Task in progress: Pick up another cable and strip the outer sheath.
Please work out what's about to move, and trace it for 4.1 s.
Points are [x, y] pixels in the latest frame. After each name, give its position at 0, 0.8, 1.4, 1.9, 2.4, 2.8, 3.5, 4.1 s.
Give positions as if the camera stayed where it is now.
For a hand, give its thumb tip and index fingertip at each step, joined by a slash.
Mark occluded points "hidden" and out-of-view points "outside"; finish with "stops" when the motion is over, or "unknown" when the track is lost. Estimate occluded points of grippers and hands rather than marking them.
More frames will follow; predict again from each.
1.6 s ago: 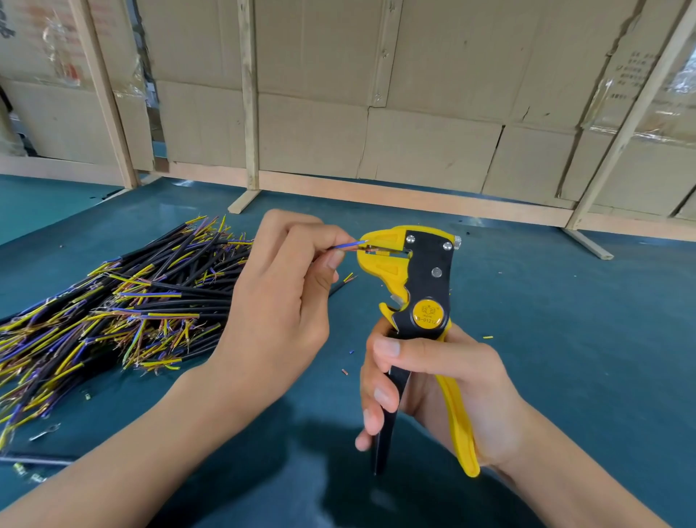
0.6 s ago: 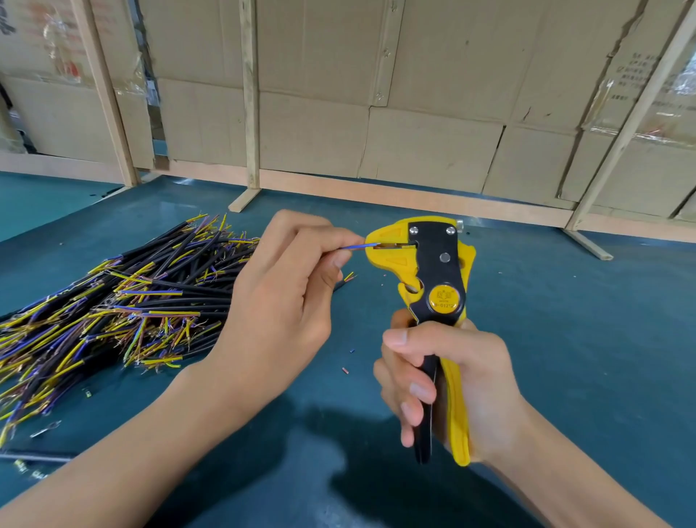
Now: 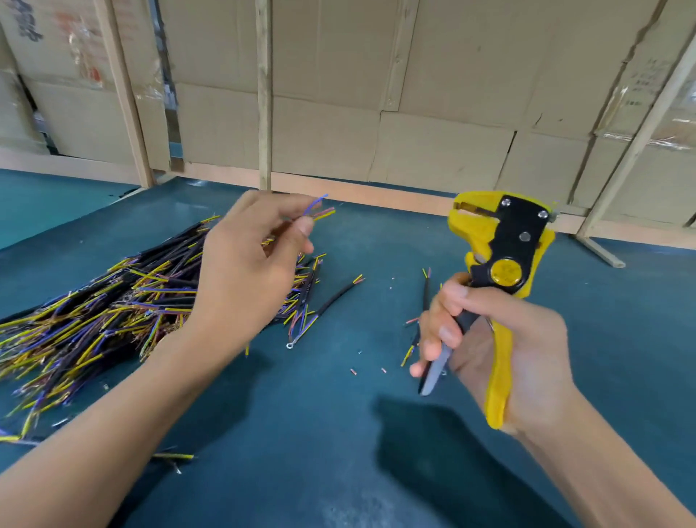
yellow and black wire stripper: [503, 274] [433, 305] [438, 309] [449, 308] [527, 265] [486, 283] [480, 282] [530, 300]
short black cable with colored wires: [285, 226] [304, 273] [308, 283] [308, 283] [245, 241] [304, 319] [352, 360] [451, 330]
left hand: [303, 222]/[321, 209] [333, 246]/[350, 235] [339, 253]/[357, 237] [340, 249]/[359, 231] [273, 214]/[289, 199] [335, 257]/[346, 252] [399, 313]/[407, 310] [341, 314]/[322, 307]
right hand: [440, 297]/[456, 317] [396, 347]/[389, 356] [394, 349]/[396, 368] [395, 353]/[417, 373] [471, 299]/[492, 317] [438, 294]/[440, 304] [409, 309]/[416, 294] [495, 298]/[490, 297]

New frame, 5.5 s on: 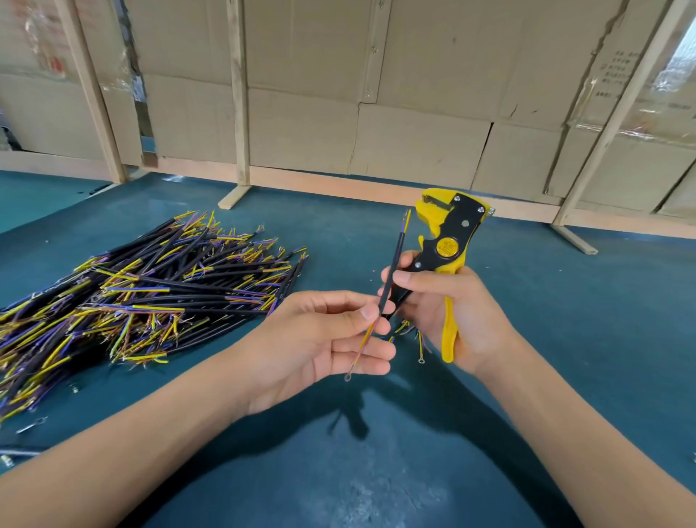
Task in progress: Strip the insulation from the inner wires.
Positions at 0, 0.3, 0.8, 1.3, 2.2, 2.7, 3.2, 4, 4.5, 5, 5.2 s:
yellow and black wire stripper: [445, 249] [449, 246] [436, 248] [426, 249] [452, 242] [426, 253] [412, 258] [394, 270] [389, 276] stops
short black cable with colored wires: [386, 292] [389, 291] [325, 220] [355, 257] [370, 287] [314, 292] [312, 279] [260, 239] [263, 241] [262, 242] [266, 246]
left hand: [375, 315]/[393, 316] [381, 320]/[404, 311] [350, 278]/[365, 255] [340, 308]/[356, 284] [363, 303]/[372, 293] [349, 275]/[362, 257] [347, 266]/[351, 262] [300, 227]/[301, 234] [300, 225]/[301, 233] [302, 230]/[301, 237] [312, 234]/[308, 240]
right hand: [394, 282]/[398, 269] [400, 276]/[402, 263] [387, 271]/[387, 271] [375, 268]/[370, 269] [389, 258]/[396, 254] [374, 267]/[371, 268] [363, 279]/[361, 281] [363, 318]/[350, 326] [359, 317]/[342, 331] [361, 310]/[341, 327] [360, 317]/[340, 333]

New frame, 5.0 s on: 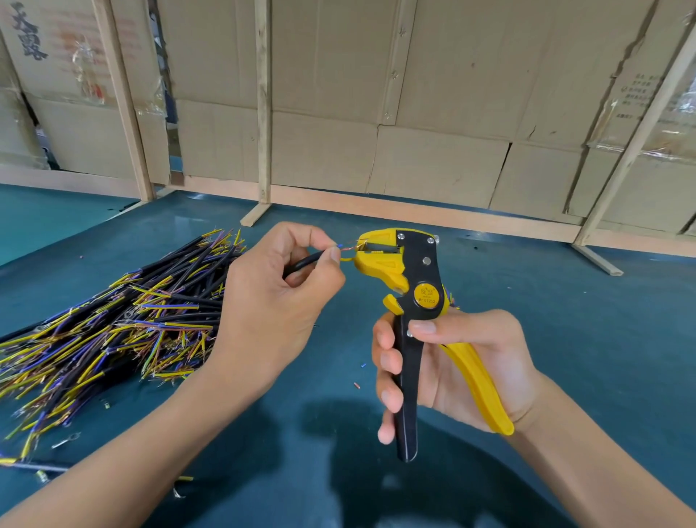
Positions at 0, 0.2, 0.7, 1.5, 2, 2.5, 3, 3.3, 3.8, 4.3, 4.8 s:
yellow and black wire stripper: [424, 297] [423, 301] [429, 304] [429, 305] [431, 303] [426, 309] [429, 311] [428, 312] [437, 309] [435, 314] [441, 309]
short black cable with colored wires: [299, 265] [304, 269] [307, 273] [302, 275] [337, 257] [308, 341] [306, 272] [305, 281] [306, 280] [291, 290] [297, 263]
left hand: [334, 252]/[334, 259] [344, 256]/[341, 262] [347, 261]/[346, 261] [338, 249]/[346, 256] [336, 250]/[353, 241] [334, 265]/[331, 270] [336, 270]/[336, 267] [348, 270]/[341, 274] [352, 273]/[332, 265] [353, 280]/[325, 269] [358, 263]/[328, 265]
right hand: [398, 335]/[375, 350] [397, 341]/[374, 356] [390, 352]/[388, 362] [386, 351]/[386, 367] [380, 339]/[388, 369] [377, 348]/[388, 374] [385, 355]/[390, 376] [386, 357]/[383, 367] [397, 357]/[396, 372] [398, 367]/[402, 380] [403, 361]/[411, 380]

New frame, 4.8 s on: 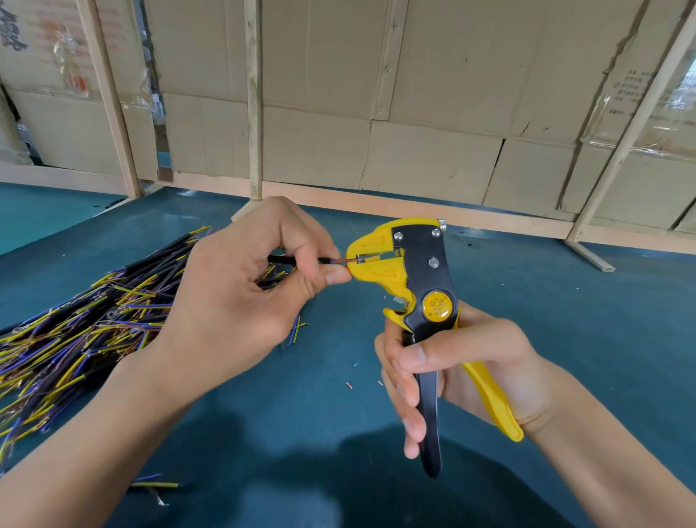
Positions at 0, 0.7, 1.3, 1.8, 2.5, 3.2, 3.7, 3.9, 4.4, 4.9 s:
yellow and black wire stripper: [434, 307] [432, 312] [432, 310] [429, 294] [429, 302] [436, 294] [647, 213] [589, 218] [400, 313] [401, 313]
short black cable with colored wires: [283, 260] [279, 264] [278, 264] [275, 258] [277, 260] [278, 264] [95, 165] [250, 203] [275, 244] [275, 254]
left hand: [348, 259]/[316, 262] [345, 262]/[310, 275] [340, 256]/[330, 271] [339, 252]/[321, 271] [333, 258]/[306, 273] [336, 255]/[306, 277] [158, 147]/[149, 171] [283, 196]/[282, 199] [293, 236]/[294, 219] [304, 235]/[306, 220]
right hand: [395, 361]/[403, 380] [390, 364]/[400, 384] [387, 367]/[401, 382] [391, 347]/[414, 368] [385, 350]/[402, 373] [400, 345]/[415, 365] [541, 252]/[505, 270] [542, 241]/[543, 263] [344, 354]/[346, 372] [352, 344]/[342, 364]

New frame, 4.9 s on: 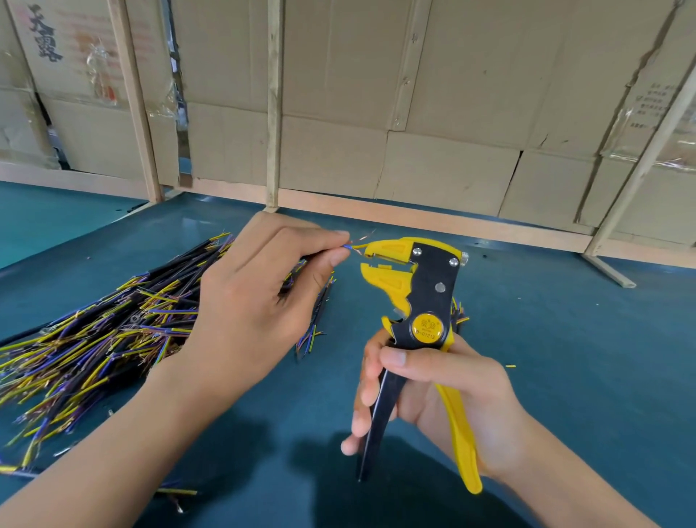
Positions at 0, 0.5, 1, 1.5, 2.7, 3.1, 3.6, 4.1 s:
yellow and black wire stripper: [425, 329] [421, 332] [422, 331] [392, 350] [410, 356] [413, 360] [421, 361] [430, 368]
short black cable with colored wires: [299, 265] [314, 263] [323, 269] [323, 288] [340, 278] [334, 285] [334, 304] [331, 309]
left hand: [329, 247]/[331, 232] [330, 254]/[335, 246] [333, 258]/[339, 255] [335, 265]/[340, 261] [349, 277]/[353, 271] [353, 274]/[358, 268] [364, 285]/[365, 277] [360, 292]/[356, 280]
right hand: [375, 359]/[364, 378] [373, 363]/[363, 379] [375, 356]/[362, 377] [346, 370]/[336, 388] [360, 372]/[349, 396] [366, 379]/[350, 398] [371, 371]/[351, 399] [381, 392]/[375, 419]

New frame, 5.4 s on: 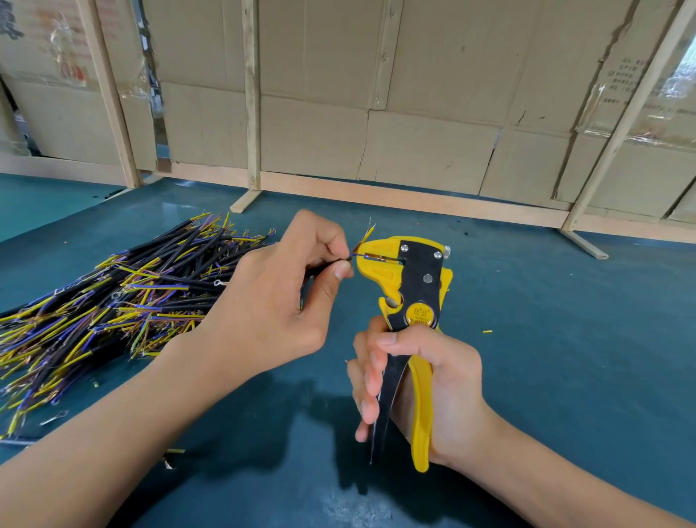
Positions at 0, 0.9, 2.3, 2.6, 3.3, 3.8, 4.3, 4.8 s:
yellow and black wire stripper: [416, 317] [412, 340] [442, 310] [441, 303] [458, 288] [508, 277] [518, 277] [474, 287]
short black cable with colored wires: [315, 270] [364, 264] [218, 205] [314, 229] [377, 284] [409, 269] [423, 292] [414, 289]
short black cable with colored wires: hidden hidden hidden hidden hidden hidden [308, 283] [329, 285]
left hand: [342, 263]/[341, 247] [318, 282]/[349, 271] [207, 213]/[222, 198] [300, 231]/[313, 220] [355, 281]/[374, 276] [357, 300]/[361, 290] [423, 301]/[392, 296] [316, 280]/[284, 266]
right hand: [376, 346]/[377, 372] [358, 364]/[358, 379] [398, 344]/[400, 359] [391, 324]/[392, 340] [391, 287]/[392, 290] [471, 259]/[461, 270] [485, 255]/[470, 266] [435, 274]/[417, 287]

